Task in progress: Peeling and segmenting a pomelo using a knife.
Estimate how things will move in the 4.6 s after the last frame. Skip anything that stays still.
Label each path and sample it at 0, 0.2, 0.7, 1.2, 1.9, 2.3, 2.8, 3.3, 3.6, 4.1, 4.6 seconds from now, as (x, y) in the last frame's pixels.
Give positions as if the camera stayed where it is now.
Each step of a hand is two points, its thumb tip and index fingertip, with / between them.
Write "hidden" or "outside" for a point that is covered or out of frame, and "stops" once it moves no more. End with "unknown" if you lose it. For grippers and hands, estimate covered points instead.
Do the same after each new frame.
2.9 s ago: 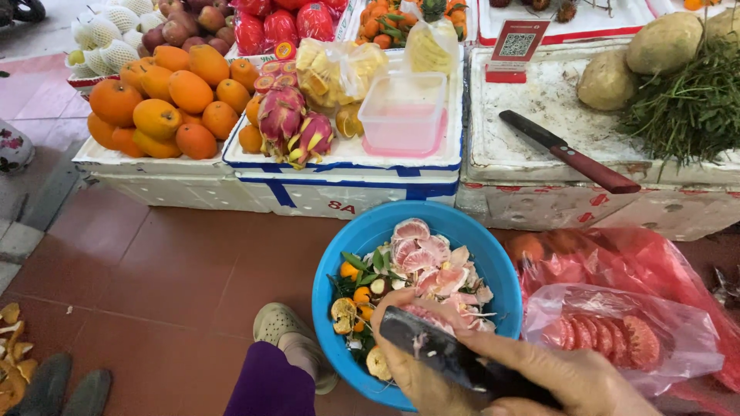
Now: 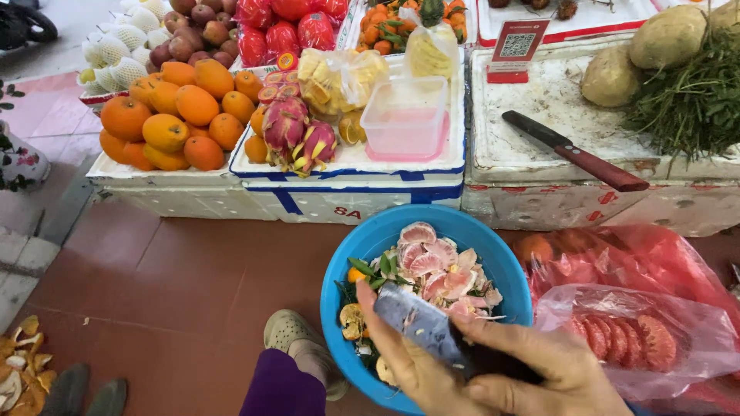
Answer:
dark-bladed peeling knife: (460, 349) (462, 333) (479, 326) (455, 337) (474, 300) (474, 300) (474, 300) (474, 300) (474, 300) (474, 300) (443, 252)
peeled pink pomelo segment: hidden (458, 354) (432, 323) (428, 330) (411, 325) (391, 331) (506, 328) (645, 343) stops
left hand: outside/(367, 372) (399, 306)/(373, 276) (386, 298)/(368, 261) (386, 305)/(359, 278) (377, 302)/(385, 260) (355, 299)/(367, 282) (486, 299)/(485, 282) (531, 311)/(501, 277) (509, 302)/(481, 273) (467, 288)/(453, 271) (417, 253)/(417, 246)
right hand: (486, 398)/(465, 333) (490, 374)/(469, 320) (521, 343)/(467, 306) (482, 371)/(459, 319) (458, 301)/(458, 294) (460, 310)/(459, 269) (497, 324)/(489, 312) (634, 329)/(644, 321) (638, 334)/(648, 318) (626, 330)/(651, 325) (463, 344)/(458, 298)

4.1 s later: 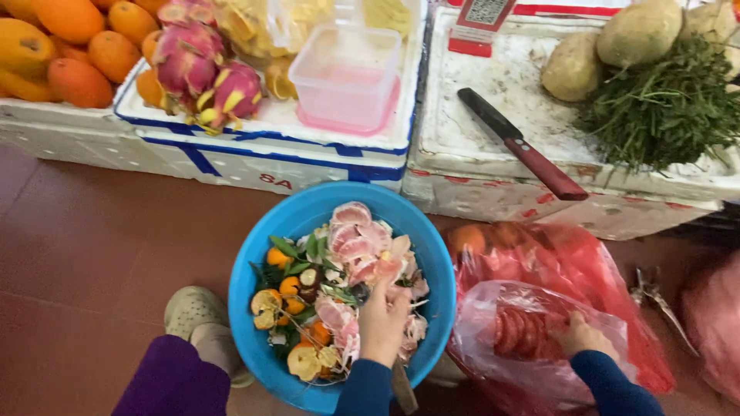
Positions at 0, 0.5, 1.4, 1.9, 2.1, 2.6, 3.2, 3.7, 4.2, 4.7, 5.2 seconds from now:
dark-bladed peeling knife: (398, 377) (380, 275) outside hidden hidden hidden hidden hidden hidden hidden hidden
pomelo segment with pale membrane: hidden hidden (332, 258) (316, 308) (310, 312) (317, 329) (328, 343) (336, 353) (351, 358) (356, 367) (358, 367)
left hand: (408, 291)/(395, 271) (360, 241)/(360, 233) (319, 263)/(314, 255) (299, 315)/(295, 301) (288, 320)/(290, 304) (290, 321)/(303, 313) (285, 341)/(309, 317) (295, 344)/(318, 339) (316, 328)/(337, 329) (331, 335)/(349, 346) (328, 332)/(347, 334)
right hand: (552, 326)/(573, 322) (398, 345)/(398, 295) (416, 339)/(400, 328) (419, 369)/(398, 341) (417, 369)/(401, 332) outside/(393, 337) outside/(373, 354) outside/(384, 368) outside/(408, 339) outside/(426, 340) outside/(420, 350)

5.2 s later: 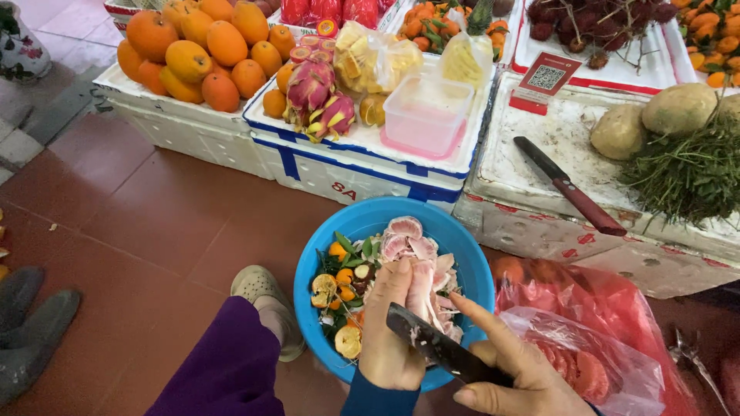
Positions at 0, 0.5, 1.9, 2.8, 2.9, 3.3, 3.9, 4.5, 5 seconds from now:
dark-bladed peeling knife: (451, 356) (444, 340) (496, 316) hidden hidden hidden hidden (446, 365) (446, 365)
pomelo segment with pale membrane: (420, 291) (432, 296) (433, 337) hidden hidden hidden (393, 309) (410, 300) (419, 300)
left hand: (402, 263)/(415, 268) (408, 271)/(424, 272) (431, 295)/(440, 285) unknown
right hand: (468, 399)/(460, 307) (458, 388)/(459, 296) (515, 336)/(475, 286) unknown

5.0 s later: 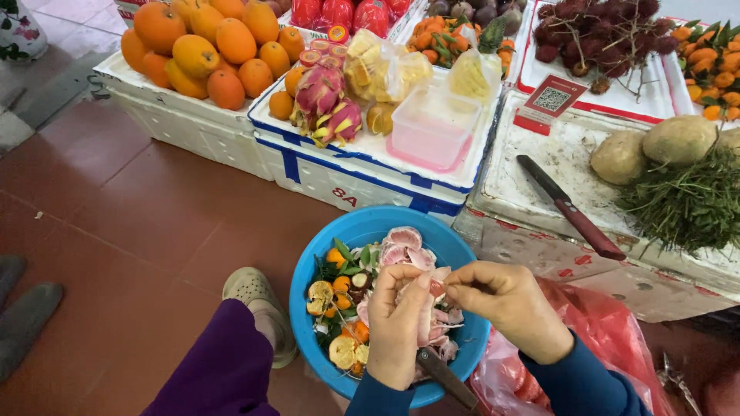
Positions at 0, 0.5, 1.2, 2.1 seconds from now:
pomelo segment with pale membrane: (427, 307) (426, 311) (427, 292) (428, 291)
left hand: (422, 279)/(424, 279) (420, 280)/(429, 286) (418, 274)/(426, 268) (415, 271)/(419, 261)
right hand: (453, 290)/(447, 290) (456, 294)/(450, 294) (456, 288)/(447, 289) (445, 303)/(439, 308)

